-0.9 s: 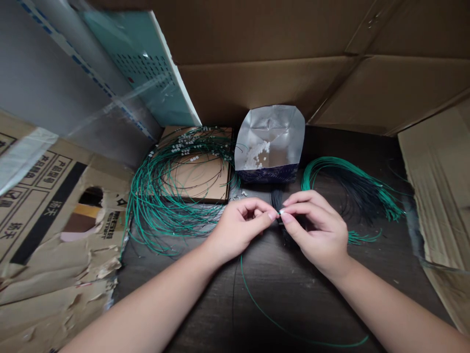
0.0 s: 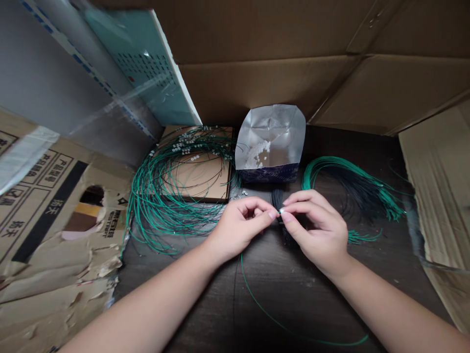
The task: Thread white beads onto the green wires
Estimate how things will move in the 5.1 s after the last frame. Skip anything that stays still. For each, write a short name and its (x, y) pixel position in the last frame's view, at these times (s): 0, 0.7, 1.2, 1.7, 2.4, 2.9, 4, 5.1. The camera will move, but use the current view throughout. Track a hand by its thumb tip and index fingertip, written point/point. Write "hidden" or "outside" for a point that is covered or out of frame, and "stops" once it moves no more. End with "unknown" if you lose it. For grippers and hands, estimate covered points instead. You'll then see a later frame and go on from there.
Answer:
green wire: (270, 319) (270, 317) (270, 315) (270, 314) (270, 311) (272, 308) (266, 314) (269, 303)
thin black wire: (234, 289) (234, 289) (234, 290) (234, 290) (235, 291) (237, 292) (241, 293) (251, 285)
small white bead: (282, 211) (281, 210) (281, 210) (281, 211) (280, 214) (281, 223) hidden (271, 224)
left hand: (281, 213)/(275, 219) (280, 213)/(275, 220) (282, 213)/(275, 219) (281, 213)/(275, 220) (281, 217)/(274, 223) (277, 228)/(278, 230) (293, 224)/(279, 220) (284, 212)/(273, 209)
right hand: (283, 212)/(282, 215) (282, 212)/(282, 215) (282, 213)/(282, 216) (282, 213)/(282, 216) (282, 215)/(281, 220) (284, 224)/(287, 231) (284, 214)/(284, 220) (285, 203)/(280, 212)

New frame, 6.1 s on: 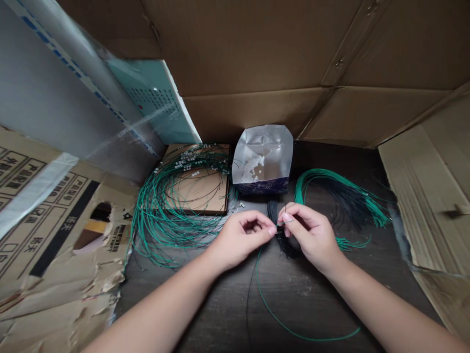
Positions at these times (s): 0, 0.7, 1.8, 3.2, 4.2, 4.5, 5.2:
green wire: (267, 307) (269, 300) (268, 300) (267, 300) (259, 317) (258, 322) (280, 299)
thin black wire: (248, 294) (224, 293) (222, 296) (223, 296) (233, 299) (233, 301) (253, 299)
small white bead: hidden hidden hidden hidden (250, 251) (252, 252) (288, 219)
left hand: (285, 231)/(273, 234) (277, 226)/(268, 226) (279, 227)/(272, 226) (276, 224)/(271, 225) (284, 232)/(269, 235) (287, 237)/(269, 235) (289, 234)/(280, 246)
right hand: (282, 214)/(281, 226) (276, 234)/(279, 249) (273, 233)/(277, 247) (273, 228)/(271, 234) (279, 226)/(279, 233) (274, 226)/(274, 231) (314, 201)/(313, 206)

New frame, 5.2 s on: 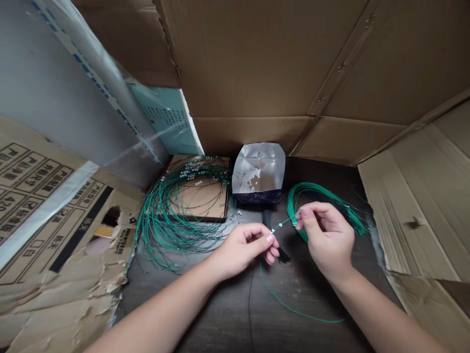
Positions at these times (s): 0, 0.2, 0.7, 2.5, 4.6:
green wire: (273, 294) (266, 300) (270, 285) (143, 213) hidden
thin black wire: (250, 294) (236, 310) (230, 315) hidden hidden
small white bead: (281, 225) (284, 224) (290, 229) (181, 147) hidden
small white bead: (273, 231) (274, 228) (279, 231) (176, 147) hidden
left hand: (281, 237)/(274, 250) (283, 232)/(283, 247) (280, 236)/(285, 247) (175, 157)/(170, 162) (273, 219)/(281, 219)
right hand: (302, 210)/(301, 214) (292, 221)/(291, 221) (291, 229)/(290, 239) (306, 228)/(309, 235) (386, 245)/(358, 258)

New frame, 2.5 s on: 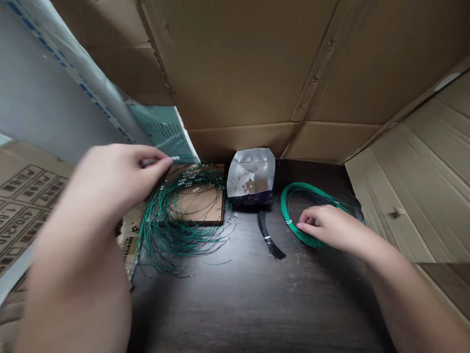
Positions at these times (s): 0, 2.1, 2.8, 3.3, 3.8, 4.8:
green wire: hidden (310, 209) (123, 147) (291, 293) (293, 282) (291, 283)
thin black wire: hidden hidden hidden hidden (277, 246) (285, 259)
left hand: (173, 168)/(168, 172) (265, 218)/(274, 218) (197, 152)/(207, 184) (270, 228)/(257, 235) (270, 228)/(257, 234) (272, 233)/(257, 235)
right hand: (298, 225)/(302, 232) (359, 233)/(341, 248) (275, 244)/(279, 253) (276, 247)/(279, 252) (284, 250)/(288, 261) (292, 268)/(301, 287)

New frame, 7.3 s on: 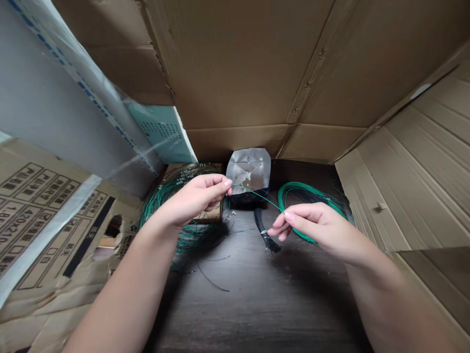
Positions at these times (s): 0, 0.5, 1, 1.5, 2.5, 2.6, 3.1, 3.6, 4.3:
green wire: (261, 196) (258, 199) (270, 214) (285, 216) (252, 231) (252, 232) (273, 233) (270, 297) (286, 294)
thin black wire: (206, 277) (204, 286) (207, 300) (256, 228) (236, 264) (242, 259) (280, 242) (289, 284) (285, 223)
left hand: (237, 182)/(227, 194) (253, 193)/(243, 207) (276, 215)/(267, 226) (276, 230)/(270, 215) (289, 227)/(280, 227) (290, 230)/(286, 233) (244, 181)/(263, 206) (277, 215)/(268, 248) (276, 219)/(274, 257)
right hand: (279, 215)/(274, 232) (270, 210)/(264, 211) (276, 220)/(270, 223) (306, 203)/(306, 214) (290, 213)/(290, 222) (289, 215)/(287, 224) (302, 268)/(299, 283) (332, 293)/(325, 296) (297, 208)/(299, 219)

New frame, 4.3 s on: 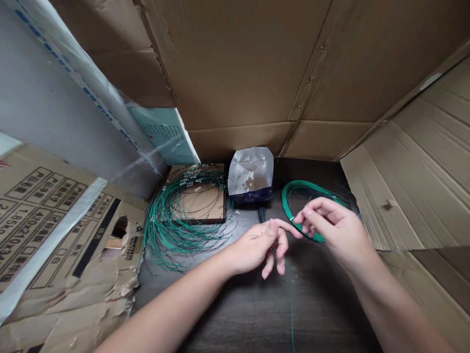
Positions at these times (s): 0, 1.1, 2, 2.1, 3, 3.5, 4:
green wire: (292, 294) (286, 304) (284, 288) (286, 289) (278, 279) (268, 284) (263, 291)
thin black wire: (289, 222) hidden hidden hidden (276, 225) (275, 297) (273, 297)
left hand: (280, 218)/(279, 256) (273, 218)/(270, 220) (275, 227)/(271, 230) (275, 227)/(270, 230) (278, 229)/(275, 235) (274, 230)/(274, 236) (273, 234)/(273, 238)
right hand: (301, 207)/(304, 218) (265, 241)/(263, 252) (275, 233)/(274, 239) (275, 233)/(275, 239) (268, 235)/(274, 246) (258, 169)/(255, 170) (246, 192)/(249, 187)

